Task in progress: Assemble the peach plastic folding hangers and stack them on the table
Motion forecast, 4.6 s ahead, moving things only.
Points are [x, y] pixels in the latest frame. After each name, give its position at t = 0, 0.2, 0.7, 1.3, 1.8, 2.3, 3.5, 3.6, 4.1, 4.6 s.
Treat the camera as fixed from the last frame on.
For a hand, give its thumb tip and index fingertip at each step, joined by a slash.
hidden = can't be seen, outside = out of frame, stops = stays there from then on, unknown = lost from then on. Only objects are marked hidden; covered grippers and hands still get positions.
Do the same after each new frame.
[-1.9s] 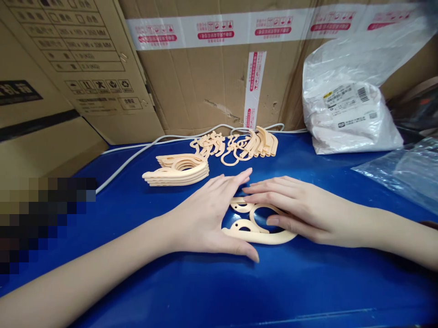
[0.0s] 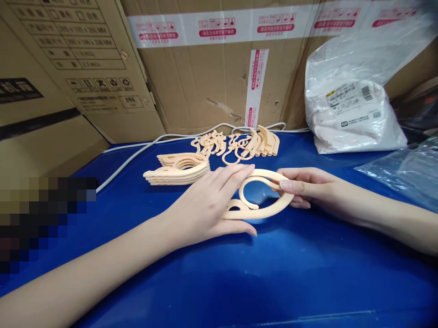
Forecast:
folded peach plastic hanger: [257, 194] [257, 195] [245, 171] [176, 157] [179, 161] stops
left hand: [256, 237]/[259, 171] [257, 233]/[258, 172] [235, 192]/[246, 146] [173, 167]/[182, 143] [181, 171]/[186, 150] [180, 174]/[184, 148] [164, 155]/[167, 150] [163, 155]/[167, 149] [149, 148]/[159, 145] [157, 153]/[160, 151]
right hand: [276, 184]/[287, 199] [275, 185]/[285, 199] [290, 156]/[271, 183] [273, 203]/[262, 191] stops

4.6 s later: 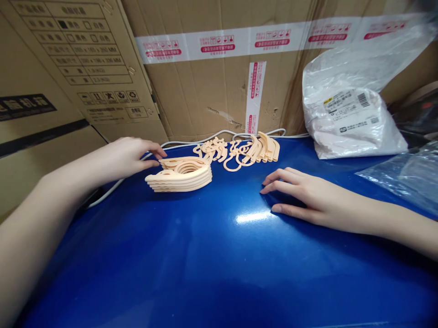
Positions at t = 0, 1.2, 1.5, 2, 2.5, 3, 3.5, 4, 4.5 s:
left hand: [161, 161]/[164, 159] [163, 159]/[167, 158] [170, 155]/[173, 151] [191, 182]/[190, 160] [189, 183]/[192, 155] [190, 181]/[193, 156] [181, 166]/[184, 147] [167, 164]/[168, 154] [174, 164]/[173, 162]

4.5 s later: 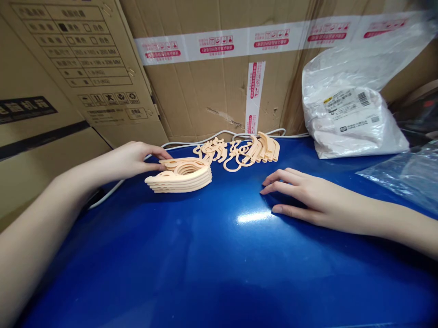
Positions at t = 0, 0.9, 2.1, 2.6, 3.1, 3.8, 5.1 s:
left hand: [174, 165]/[173, 163] [164, 166]/[169, 160] [160, 187]/[147, 193] [160, 187]/[154, 191] [147, 169]/[139, 166] [248, 227]/[247, 193] unknown
right hand: [275, 211]/[261, 198] [275, 211]/[262, 198] [274, 212]/[262, 198] [275, 211]/[262, 199] [275, 211]/[261, 199] [273, 201]/[261, 187] [263, 141]/[272, 144]

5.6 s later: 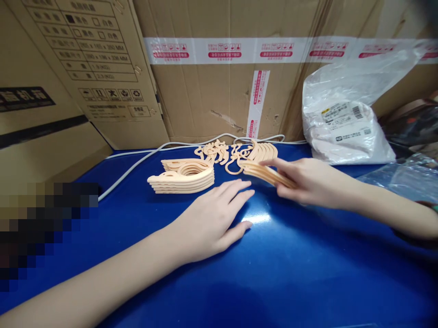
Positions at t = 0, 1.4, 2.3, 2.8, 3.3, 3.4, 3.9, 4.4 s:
curved peach hanger arm: [270, 178] [275, 220] [275, 220] [275, 220] [275, 220] [275, 220] [275, 220] [277, 228]
curved peach hanger arm: [272, 172] [276, 214] stops
peach plastic hanger hook: hidden [244, 160] [242, 162] [249, 154] [250, 186] [252, 189] [272, 177] [260, 158]
left hand: [252, 222]/[255, 193] [241, 210]/[249, 187] [242, 210]/[247, 197] [241, 213]/[248, 196] [260, 214]/[262, 187] [258, 208]/[257, 185] [256, 222]/[266, 182] [245, 209]/[243, 207]
right hand: [275, 185]/[261, 166] [273, 146]/[273, 141] [247, 170]/[247, 170] [261, 163]/[261, 165] [262, 199]/[262, 201] [263, 187]/[258, 184] [261, 172]/[257, 173] [251, 153]/[243, 154]

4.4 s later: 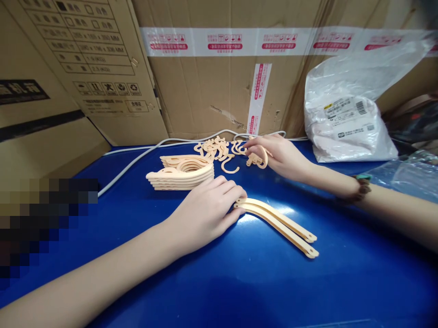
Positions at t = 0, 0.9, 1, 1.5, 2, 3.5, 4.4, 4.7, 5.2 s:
curved peach hanger arm: [277, 225] [223, 238] [219, 235] [211, 230] [211, 209] [219, 199] stops
peach plastic hanger hook: [261, 154] [272, 168] [271, 169] [269, 173] [267, 174] [268, 174] [270, 177] [269, 179] [269, 181]
left hand: [245, 206]/[243, 204] [233, 195]/[243, 204] [234, 194]/[244, 200] [238, 213]/[223, 215] [233, 199]/[228, 203] [248, 205]/[241, 204] [235, 203]/[239, 202] [233, 205]/[241, 200] [238, 206]/[243, 202]
right hand: [251, 149]/[244, 151] [256, 173]/[250, 184] [255, 175]/[250, 181] [256, 178]/[253, 155] [256, 181]/[250, 159] [260, 185]/[251, 163] [260, 189]/[246, 162] stops

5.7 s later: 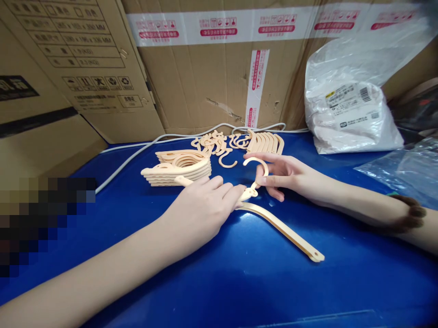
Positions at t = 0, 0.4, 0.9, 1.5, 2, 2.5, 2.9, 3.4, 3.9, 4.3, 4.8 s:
curved peach hanger arm: [213, 193] [213, 193] [213, 193] [214, 191] [216, 195] [211, 208] [217, 213] [219, 217] stops
curved peach hanger arm: [282, 226] [282, 226] [282, 226] [282, 226] [282, 226] [282, 226] [287, 224] [289, 199] [283, 189] stops
peach plastic hanger hook: [263, 172] [263, 172] [263, 173] [264, 173] [264, 174] [253, 160] [248, 165] [245, 168] [243, 174] [248, 174] [248, 175]
left hand: [232, 200]/[237, 195] [233, 198]/[240, 193] [235, 199]/[240, 192] [233, 199]/[242, 189] [233, 203]/[242, 192] [235, 193]/[241, 187] [251, 201]/[254, 191] [251, 186]/[255, 198] [251, 190]/[257, 194] [251, 188]/[260, 190] [250, 188]/[260, 190]
right hand: [255, 180]/[241, 158] [255, 181]/[241, 159] [256, 181]/[241, 160] [258, 183]/[241, 161] [257, 184]/[241, 161] [246, 195]/[241, 149] [258, 208]/[247, 197] [265, 198]/[259, 200] [265, 194]/[260, 197] [269, 189]/[266, 198] [263, 192]/[264, 199]

